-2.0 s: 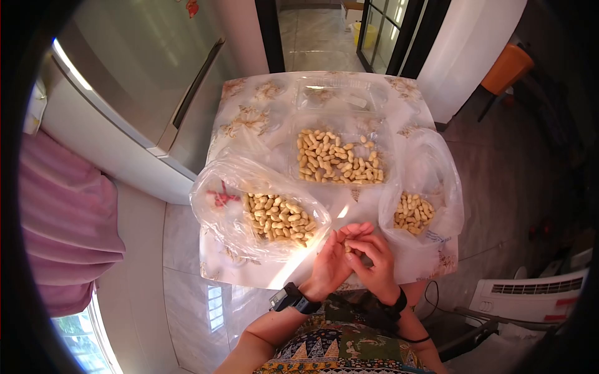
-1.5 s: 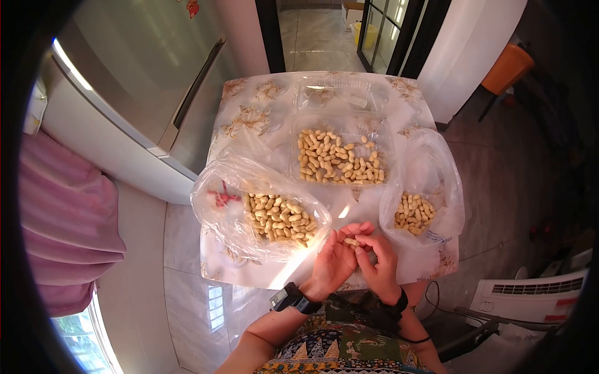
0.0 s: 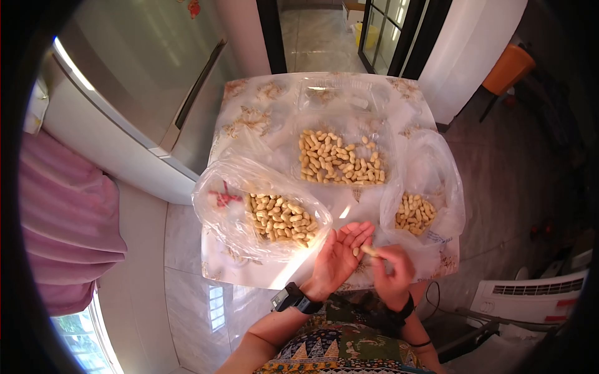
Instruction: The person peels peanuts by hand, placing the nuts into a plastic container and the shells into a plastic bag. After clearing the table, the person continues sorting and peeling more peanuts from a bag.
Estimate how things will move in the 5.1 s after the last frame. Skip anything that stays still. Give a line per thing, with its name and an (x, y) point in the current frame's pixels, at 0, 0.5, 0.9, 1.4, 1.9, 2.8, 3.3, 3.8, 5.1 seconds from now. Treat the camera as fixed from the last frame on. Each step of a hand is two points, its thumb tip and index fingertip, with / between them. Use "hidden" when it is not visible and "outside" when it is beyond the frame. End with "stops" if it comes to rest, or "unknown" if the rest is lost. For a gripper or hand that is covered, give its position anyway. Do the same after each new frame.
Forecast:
small peanut in shell: (356, 252) (356, 253) (355, 254) (349, 249) (300, 241) hidden hidden hidden hidden
handful of peanuts: hidden hidden hidden hidden hidden hidden hidden (319, 154) (347, 204)
left hand: (331, 230)/(358, 224) (331, 230)/(357, 224) (331, 230)/(358, 225) (332, 231)/(359, 226) (328, 239)/(342, 222) (335, 232)/(360, 228) (335, 236)/(355, 229) (338, 239)/(351, 239) (332, 239)/(351, 236)
right hand: (372, 256)/(379, 250) (364, 257)/(367, 248) (358, 257)/(361, 249) (354, 253)/(357, 247) (316, 253)/(305, 241) (346, 185)/(348, 166) (313, 180)/(324, 139) (316, 182)/(320, 160) (325, 208)/(341, 207)

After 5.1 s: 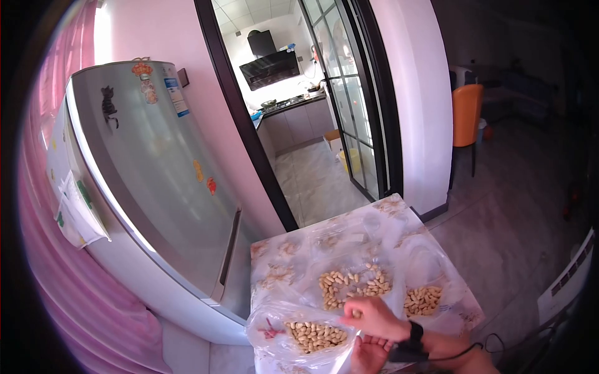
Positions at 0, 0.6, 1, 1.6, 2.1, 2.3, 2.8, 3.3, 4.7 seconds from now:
handful of peanuts: (355, 313) (362, 335) (367, 349) (367, 348) (368, 349) (368, 347) stops
right hand: (341, 320)/(352, 316) (358, 350)/(366, 347) (378, 348)/(380, 344) (375, 345)/(375, 339) (374, 344)/(374, 337) (376, 344)/(376, 336) stops

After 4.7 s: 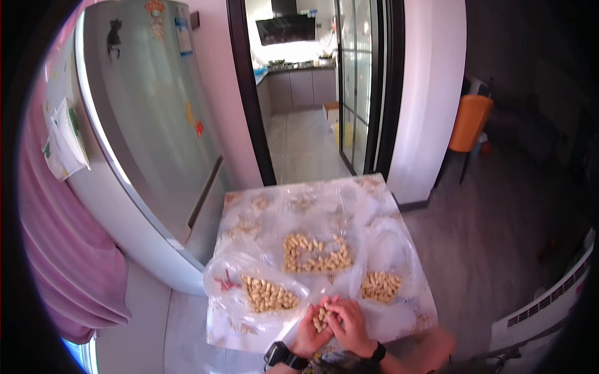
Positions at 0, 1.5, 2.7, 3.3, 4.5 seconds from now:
peanut in shell: hidden (329, 316) (295, 311) (282, 301) hidden
left hand: (310, 305)/(329, 297) (321, 312)/(328, 296) (258, 326)/(258, 309) (266, 331)/(271, 334) (313, 306)/(332, 301)
right hand: (329, 316)/(331, 308) (331, 318)/(333, 313) (298, 313)/(301, 309) (287, 307)/(287, 301) (341, 317)/(342, 311)

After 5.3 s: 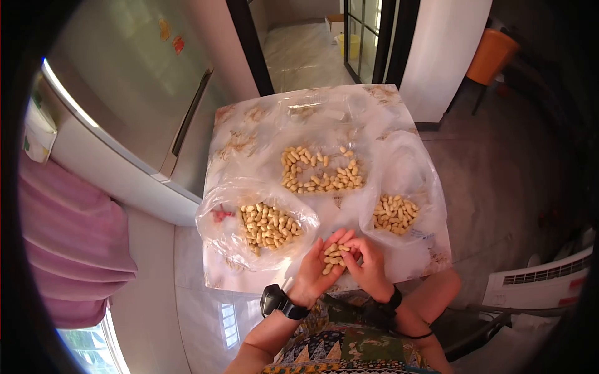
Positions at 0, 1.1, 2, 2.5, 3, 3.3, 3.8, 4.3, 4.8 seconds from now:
peanut in shell: (343, 248) (329, 257) (341, 245) stops
left hand: (320, 237)/(345, 230) (311, 234)/(335, 223) (332, 242)/(342, 235) (321, 235)/(342, 232) (323, 236)/(340, 234) stops
right hand: (344, 253)/(347, 245) (333, 260)/(333, 252) (347, 247)/(346, 246) stops

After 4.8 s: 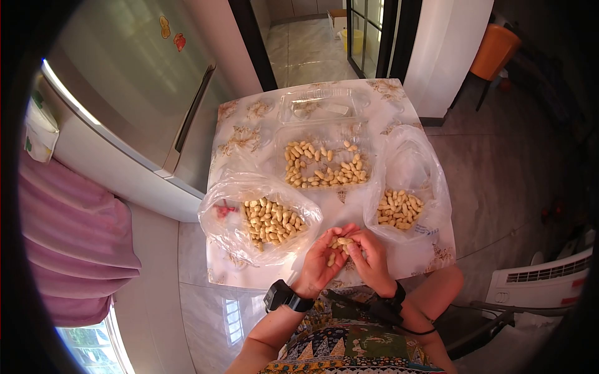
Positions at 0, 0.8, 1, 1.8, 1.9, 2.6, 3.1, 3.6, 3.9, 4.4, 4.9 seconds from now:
peanut in shell: (343, 241) (300, 238) hidden hidden hidden hidden hidden hidden hidden hidden hidden
peanut in shell: hidden hidden hidden (341, 250) (342, 250) (353, 245) (352, 242) (352, 242) (353, 242) (354, 242) (304, 247)
left hand: (328, 231)/(341, 232) (319, 239)/(335, 230) (317, 242)/(333, 235) (318, 229)/(341, 224) (318, 228)/(341, 223) (341, 243)/(342, 228) (343, 242)/(344, 228) (343, 241)/(346, 230) (342, 240)/(345, 230) (329, 231)/(342, 230) (320, 234)/(341, 231)
right hand: (349, 244)/(350, 241) (309, 246)/(307, 232) (297, 246)/(291, 228) (345, 255)/(349, 244) (342, 254)/(346, 242) (354, 249)/(358, 237) (357, 246)/(358, 237) (353, 250)/(356, 241) (357, 245)/(357, 238) (356, 247)/(356, 238) (315, 249)/(312, 238)

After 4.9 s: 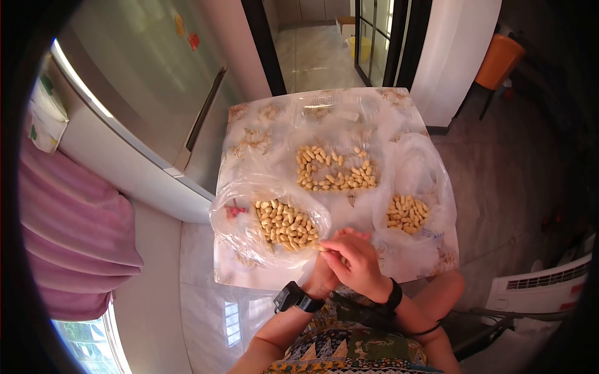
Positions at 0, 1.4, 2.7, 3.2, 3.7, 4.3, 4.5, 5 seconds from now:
peanut in shell: hidden (350, 252) (362, 245) (360, 248) (360, 246) (361, 249) (387, 241) hidden
left hand: (332, 236)/(352, 233) (331, 229)/(356, 225) (353, 244)/(356, 232) (352, 242)/(356, 234) (344, 236)/(354, 232) (339, 234)/(353, 234) (334, 231)/(353, 232) (330, 230)/(355, 228)
right hand: (328, 249)/(326, 238) (354, 256)/(358, 250) (365, 251)/(371, 243) (360, 254)/(366, 246) (363, 252)/(366, 243) (364, 254)/(368, 246) (385, 246)/(392, 239) (354, 255)/(354, 243)

